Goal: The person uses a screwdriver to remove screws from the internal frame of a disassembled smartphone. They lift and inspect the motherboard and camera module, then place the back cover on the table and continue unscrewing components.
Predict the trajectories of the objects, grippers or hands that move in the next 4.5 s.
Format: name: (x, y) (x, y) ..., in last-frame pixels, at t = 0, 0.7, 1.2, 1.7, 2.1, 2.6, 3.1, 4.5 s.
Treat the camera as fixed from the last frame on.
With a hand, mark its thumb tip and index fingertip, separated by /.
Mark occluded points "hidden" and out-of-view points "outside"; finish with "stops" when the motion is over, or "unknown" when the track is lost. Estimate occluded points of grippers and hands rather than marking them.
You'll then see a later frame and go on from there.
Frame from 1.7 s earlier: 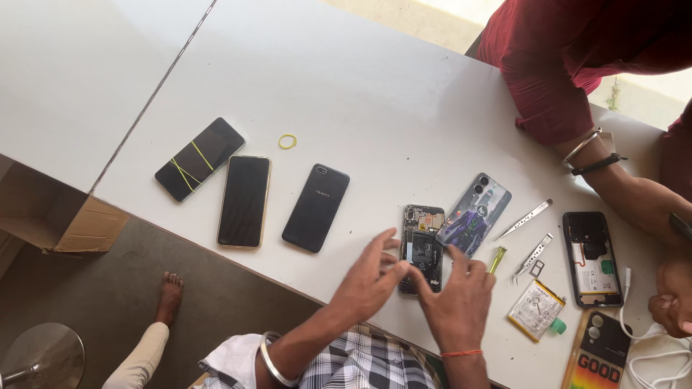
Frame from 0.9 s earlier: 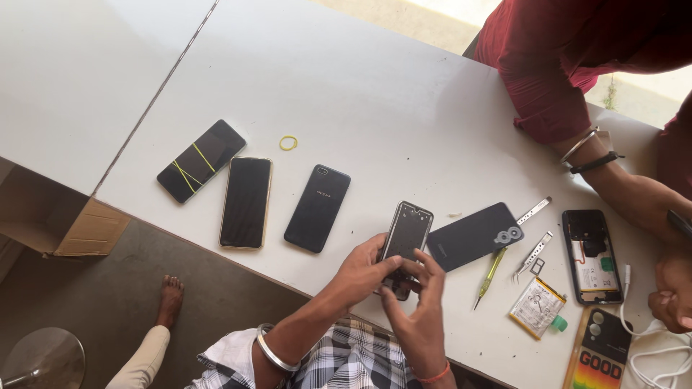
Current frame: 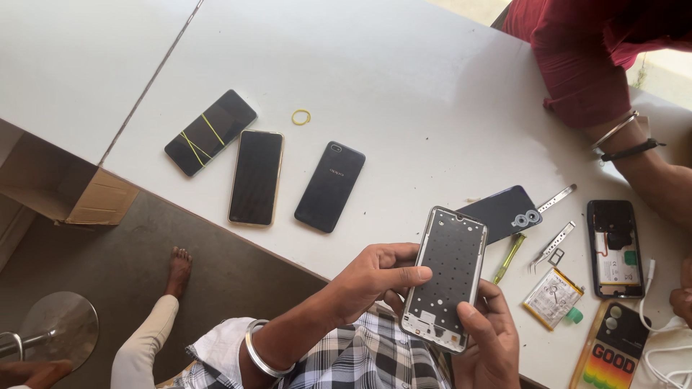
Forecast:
opened smartphone with exposed internals: (444, 279) (444, 290) (448, 295) (431, 279) (436, 304) (438, 306) (439, 308) (449, 310)
left hand: (423, 272)/(439, 262) (427, 277)/(427, 266) (430, 283)/(440, 288) (391, 223)/(448, 225) (380, 222)/(473, 245) (390, 221)/(473, 260) (393, 225)/(475, 257) (432, 264)/(458, 242)
right hand: (466, 308)/(468, 283) (491, 296)/(477, 271) (496, 291)/(471, 273) (413, 323)/(430, 315) (416, 358)/(413, 352) (406, 364)/(407, 356) (405, 369)/(411, 359) (454, 322)/(455, 302)

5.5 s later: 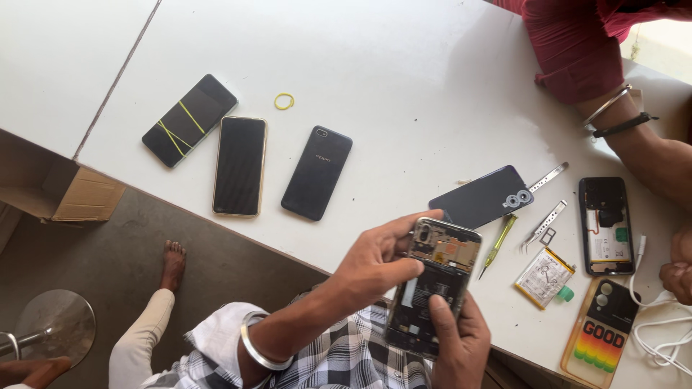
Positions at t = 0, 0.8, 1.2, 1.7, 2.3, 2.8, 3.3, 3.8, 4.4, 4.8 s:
opened smartphone with exposed internals: (434, 287) (346, 215) (337, 222) (345, 241) (369, 238) (366, 227) (369, 221) (369, 221) (369, 221) (378, 224)
dark blue phone back cover: (481, 198) (480, 191) (423, 134) (356, 114) stops
yellow-green screwdriver: (497, 244) (497, 244) (497, 244) (497, 244) (497, 244) (497, 244) (497, 244) (497, 244) (497, 244) (519, 243)
left hand: (413, 268)/(435, 213) (326, 201)/(316, 159) (317, 208)/(308, 164) (330, 224)/(323, 184) (359, 223)/(358, 184) (368, 237)/(351, 187) (399, 270)/(406, 254) (404, 281)/(406, 273) (394, 265)/(392, 264) (390, 234)/(383, 226)
right hand: (437, 300)/(433, 282) (485, 213)/(470, 186) (431, 151)/(413, 131) (441, 131)/(429, 117) (423, 129)/(426, 127) (471, 248)/(473, 249) (421, 263)/(413, 263) (428, 277)/(423, 276) (511, 245)/(528, 247) (512, 246)/(533, 227)

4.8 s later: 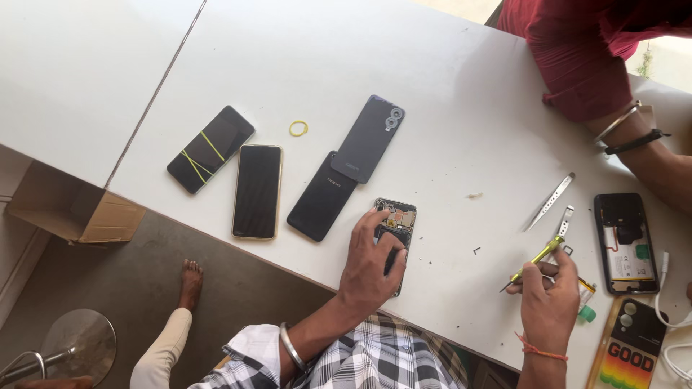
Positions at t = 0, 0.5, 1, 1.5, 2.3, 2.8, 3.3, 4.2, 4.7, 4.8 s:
opened smartphone with exposed internals: (391, 244) (404, 234) (436, 244) stops
yellow-green screwdriver: (533, 264) (543, 298) (539, 295) (582, 275) (562, 289) (556, 283) (560, 289) (492, 201) (482, 203) (480, 201)
left hand: (404, 253)/(397, 245) (410, 239)/(404, 234) (438, 248)/(433, 240) (438, 254)/(443, 252) (440, 258)/(443, 255) (440, 262)/(445, 258) (435, 272)/(432, 245) (435, 256)/(436, 224) stops
right hand: (529, 264)/(549, 244) (499, 288)/(500, 272) (491, 284)/(514, 260) (516, 273)/(570, 259) (512, 280)/(563, 272) (507, 282)/(563, 271) (527, 272)/(586, 268) (475, 205)/(507, 180) (471, 205)/(499, 179) (469, 205)/(497, 179)

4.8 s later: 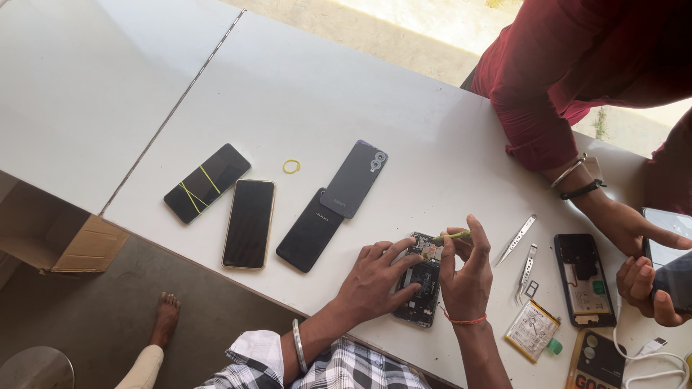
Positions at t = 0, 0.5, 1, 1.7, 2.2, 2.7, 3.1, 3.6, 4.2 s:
yellow-green screwdriver: (450, 237) (445, 233) (443, 228) (449, 228) (448, 224) (446, 228) (447, 228) (502, 278) (466, 310)
left hand: (417, 289)/(419, 258) (418, 290)/(419, 260) (425, 265)/(417, 237) (440, 242)/(442, 224) (444, 240)/(452, 205) (437, 238)/(449, 209) (437, 238)/(457, 201) (399, 313)/(412, 268) (392, 326)/(397, 308)
right hand: (447, 241)/(471, 218) (431, 237)/(446, 225) (415, 229)/(456, 250) (427, 234)/(453, 229) (431, 235)/(453, 225) (431, 236)/(442, 223) (441, 230)/(441, 221) (523, 257)/(525, 234) (458, 306)/(453, 294)

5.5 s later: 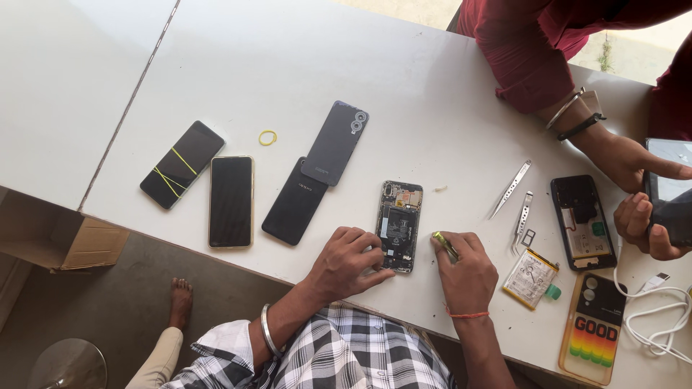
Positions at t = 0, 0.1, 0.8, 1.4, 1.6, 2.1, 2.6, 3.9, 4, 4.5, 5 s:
yellow-green screwdriver: (446, 246) (443, 245) (435, 267) (469, 262) (473, 262) (471, 262) (491, 264) (452, 274) (452, 274) (454, 289) (429, 280)
left hand: (393, 278)/(375, 267) (395, 279)/(376, 266) (408, 248)/(409, 242) (407, 239)/(415, 236) (409, 243)/(416, 238) (412, 245)/(417, 241) (397, 278)/(387, 211) (413, 278)/(412, 229) (413, 278)/(413, 231) (413, 283)/(414, 246) (414, 281)/(415, 243)
right hand: (436, 242)/(441, 235) (436, 240)/(441, 235) (436, 257)/(421, 247) (471, 261)/(512, 261) (474, 262)/(517, 263) (469, 262)/(508, 260) (494, 262)/(533, 264) (444, 276)/(470, 262) (445, 276)/(472, 262) (433, 282)/(439, 266) (418, 273)/(423, 267)

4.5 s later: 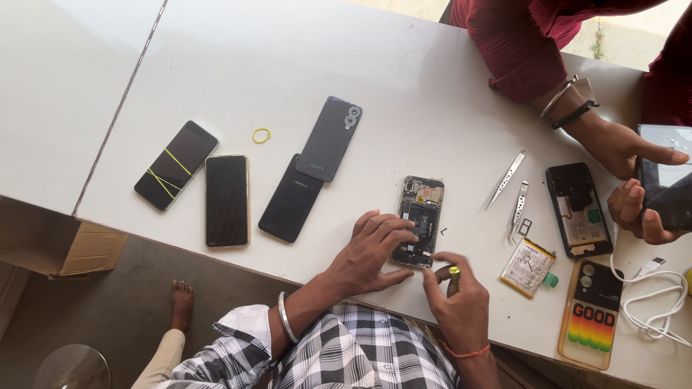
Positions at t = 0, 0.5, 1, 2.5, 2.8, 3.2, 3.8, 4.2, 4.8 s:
yellow-green screwdriver: (453, 281) (427, 273) (439, 276) (436, 280) (434, 281) (439, 279) (437, 275) (442, 278) (456, 268)
left hand: (412, 276)/(412, 239) (413, 275)/(412, 237) (414, 267)/(418, 259) (406, 277)/(410, 246) (406, 277)/(410, 247) (408, 278)/(409, 249) (406, 277)/(410, 249) (407, 278)/(411, 251) (407, 273)/(409, 266)
right hand: (432, 275)/(438, 259) (416, 267)/(421, 260) (428, 262)/(417, 269) (423, 270)/(423, 260) (423, 273)/(423, 259) (423, 272)/(424, 259) (422, 269)/(424, 262) (428, 273)/(432, 253) (451, 271)/(481, 245)

